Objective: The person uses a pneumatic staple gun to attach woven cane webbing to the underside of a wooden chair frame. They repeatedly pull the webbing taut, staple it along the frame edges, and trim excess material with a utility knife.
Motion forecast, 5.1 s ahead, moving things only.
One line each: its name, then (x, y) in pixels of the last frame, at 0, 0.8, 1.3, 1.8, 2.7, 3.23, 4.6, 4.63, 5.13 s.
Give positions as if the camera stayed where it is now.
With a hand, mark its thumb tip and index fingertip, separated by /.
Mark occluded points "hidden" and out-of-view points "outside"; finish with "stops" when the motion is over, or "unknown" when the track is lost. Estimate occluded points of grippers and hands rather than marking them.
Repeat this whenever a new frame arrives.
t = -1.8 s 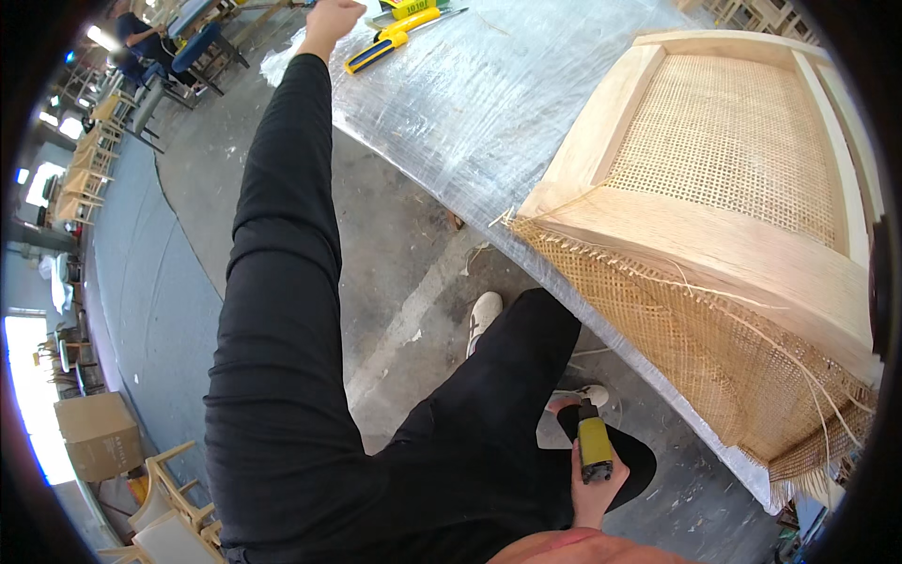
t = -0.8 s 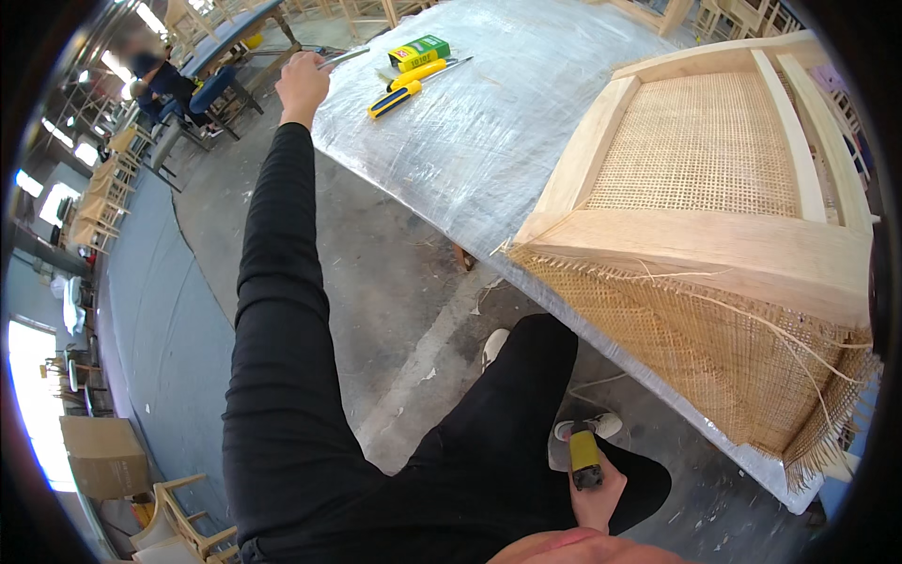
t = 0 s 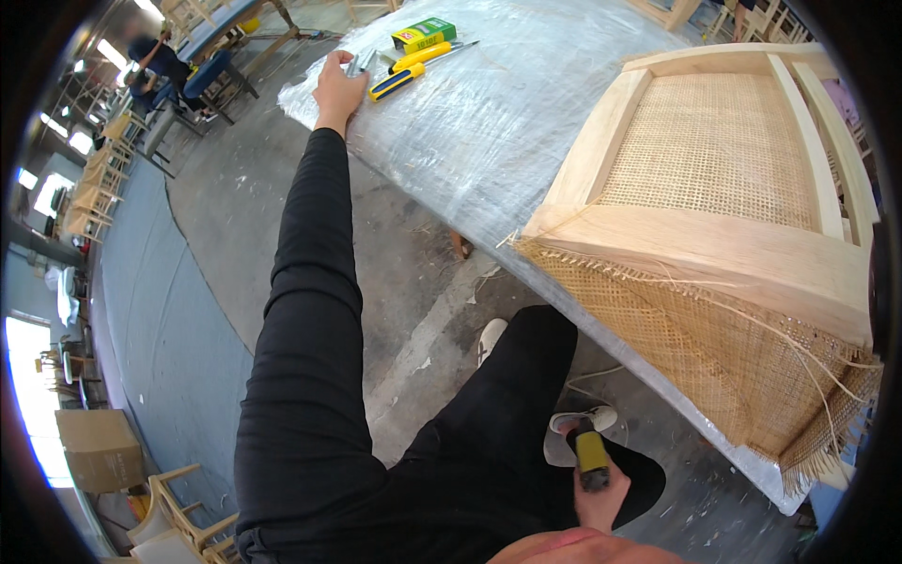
yellow pneumatic staple gun: (591, 453) (628, 494) outside outside (666, 524) (696, 467) (694, 490) (711, 494) hidden
strip of metal staples: (352, 65) (461, 184) (644, 465) outside hidden hidden hidden hidden hidden
left hand: (355, 69)/(346, 61) (289, 66)/(289, 64) (648, 465)/(652, 451) outside (684, 556)/(718, 492) (661, 400)/(655, 401) (646, 405)/(637, 402) stops
right hand: (578, 469)/(594, 452) (620, 499)/(639, 481) outside outside (677, 539)/(680, 523) (690, 471)/(719, 462) (688, 494)/(720, 482) (691, 498)/(721, 487) (784, 431)/(803, 431)

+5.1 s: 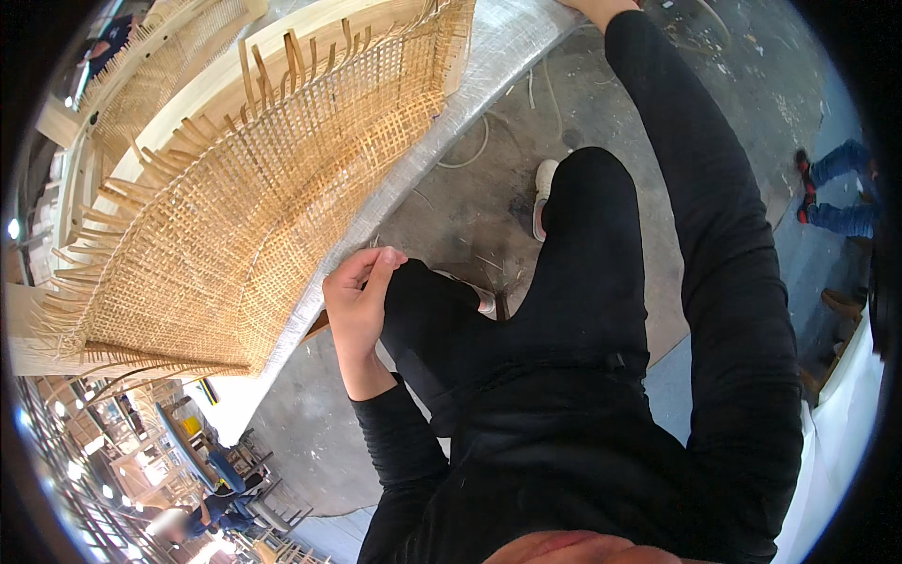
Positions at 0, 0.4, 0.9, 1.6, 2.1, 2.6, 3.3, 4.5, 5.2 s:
wooden chair with cane webbing: (233, 176) (240, 172) (234, 190) (257, 196) (250, 166) stops
yellow and blue screwdriver: (207, 389) (207, 389) (207, 389) (207, 389) (207, 389) (248, 355) (420, 234) (399, 228) (426, 221)
left hand: (388, 252)/(394, 252) (386, 251)/(393, 256) (395, 249)/(399, 251) (408, 253)/(407, 245) (205, 416)/(219, 401) (216, 373)/(205, 366) (414, 259)/(406, 231) (389, 255)/(380, 224) (416, 243)/(429, 219)
right hand: outside (452, 44)/outside (441, 40)/outside (474, 38)/outside (570, 165)/(569, 142) (563, 172)/(553, 152) (431, 81)/(406, 106) (425, 72)/(411, 104) (428, 65)/(416, 93)

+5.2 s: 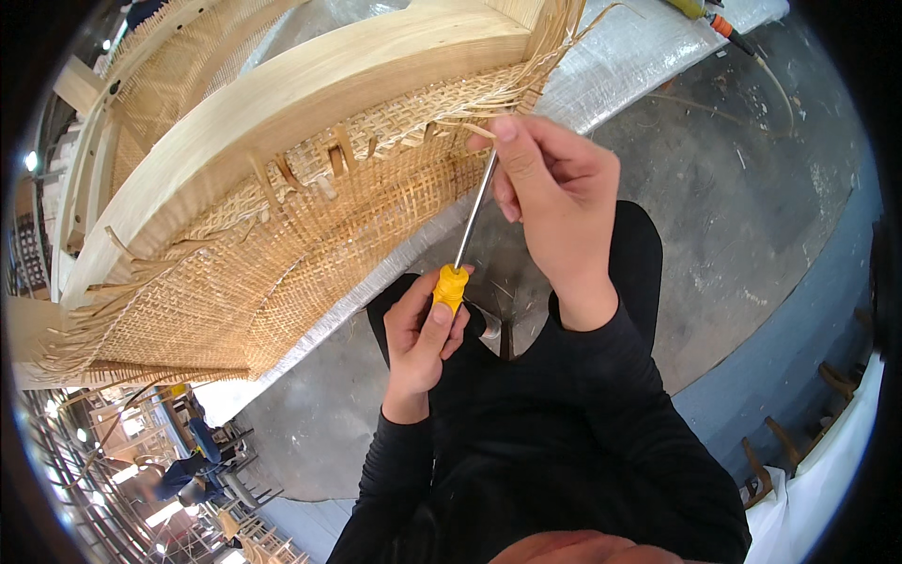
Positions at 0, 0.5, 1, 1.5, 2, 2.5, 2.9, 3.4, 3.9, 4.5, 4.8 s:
yellow pneumatic staple gun: (693, 8) (693, 8) (693, 8) (693, 8) (693, 8) outside outside (695, 182) (604, 191) (603, 179) (607, 174)
yellow and blue screwdriver: (455, 275) (457, 257) (454, 254) (479, 250) (483, 230) (407, 357) (306, 408) (214, 384) hidden hidden hidden
left hand: (442, 298)/(455, 266) (421, 263)/(468, 253) (416, 260)/(464, 252) (472, 268)/(482, 243) (492, 238)/(465, 226) (401, 321)/(392, 326) (275, 405)/(290, 404) (214, 381)/(205, 376) (222, 340)/(208, 338) stops
right hand: (494, 122)/(472, 146) (485, 122)/(473, 147) (485, 123)/(473, 144) (501, 125)/(489, 124) (517, 128)/(488, 149) outside (650, 1)/outside (671, 202)/(682, 147) (600, 198)/(602, 148) (601, 185)/(598, 133) (609, 183)/(601, 126)

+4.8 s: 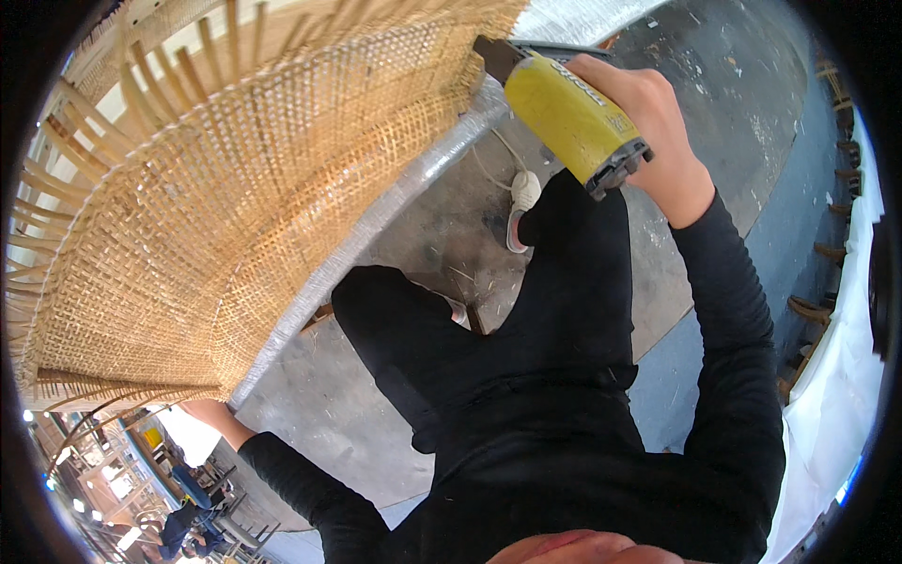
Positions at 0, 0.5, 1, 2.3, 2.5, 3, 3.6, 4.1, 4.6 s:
yellow pneumatic staple gun: (568, 114) (669, 27) outside outside stops
wooden chair with cane webbing: (233, 162) (218, 170) (211, 217) (160, 137) (172, 135) (194, 65) (205, 49) (165, 35) (161, 2)
left hand: (188, 366)/(175, 367) (192, 369)/(179, 370) (194, 369)/(188, 367) (190, 365)/(181, 339) (194, 374)/(189, 344) (202, 380)/(211, 351) (161, 305)/(178, 304) unknown
right hand: (570, 123)/(558, 70) outside outside outside (567, 6)/outside (588, 26)/(585, 13) unknown

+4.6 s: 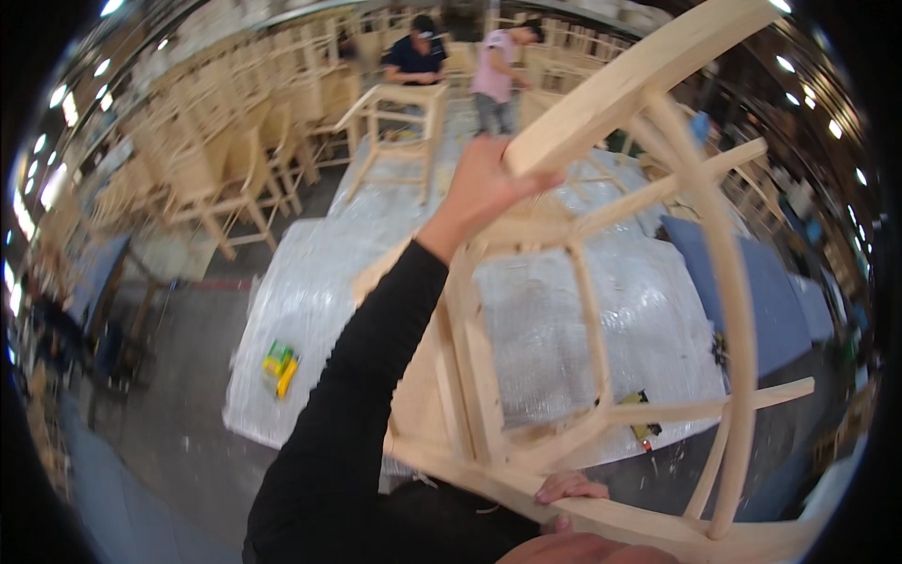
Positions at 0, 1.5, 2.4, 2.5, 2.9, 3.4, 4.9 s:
yellow pneumatic staple gun: (640, 416) (640, 416) (640, 416) (640, 416) (647, 416) (614, 451) (527, 474)
wooden chair with cane webbing: (543, 338) (436, 312) (479, 335) (486, 329) (473, 330) (481, 354) (512, 342)
left hand: (560, 183)/(535, 169) (327, 160)/(312, 130) (599, 249)/(589, 217) (611, 238)/(602, 210) (619, 206)/(606, 184) (632, 265)/(622, 239) (463, 480)/(461, 476)
right hand: (551, 517)/(574, 489) (725, 358)/(711, 317) (558, 415)/(543, 401) (562, 414)/(548, 400) (618, 418)/(631, 402) (602, 464)/(618, 446) (528, 473)/(534, 461)

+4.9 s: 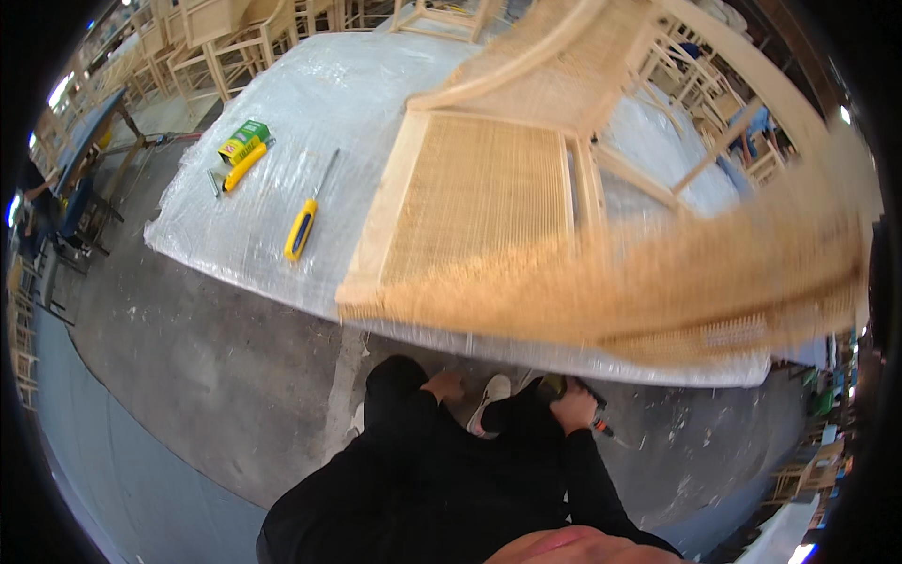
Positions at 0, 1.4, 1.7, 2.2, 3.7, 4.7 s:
yellow pneumatic staple gun: (567, 395) (581, 415) (584, 422) (564, 417) (637, 402) (615, 393)
wooden chair with cane webbing: (578, 211) (599, 271) (626, 304) (611, 305) (592, 307) (592, 298)
left hand: (464, 392)/(462, 386) (419, 299)/(409, 291) (556, 339)/(544, 263) (536, 334)/(524, 305) (607, 343)/(608, 326) (601, 341)/(603, 329)
right hand: (559, 398)/(569, 382) (576, 425)/(593, 409) (577, 430)/(599, 418) (562, 429)/(578, 414) (619, 395)/(631, 386) (593, 400)/(618, 386)

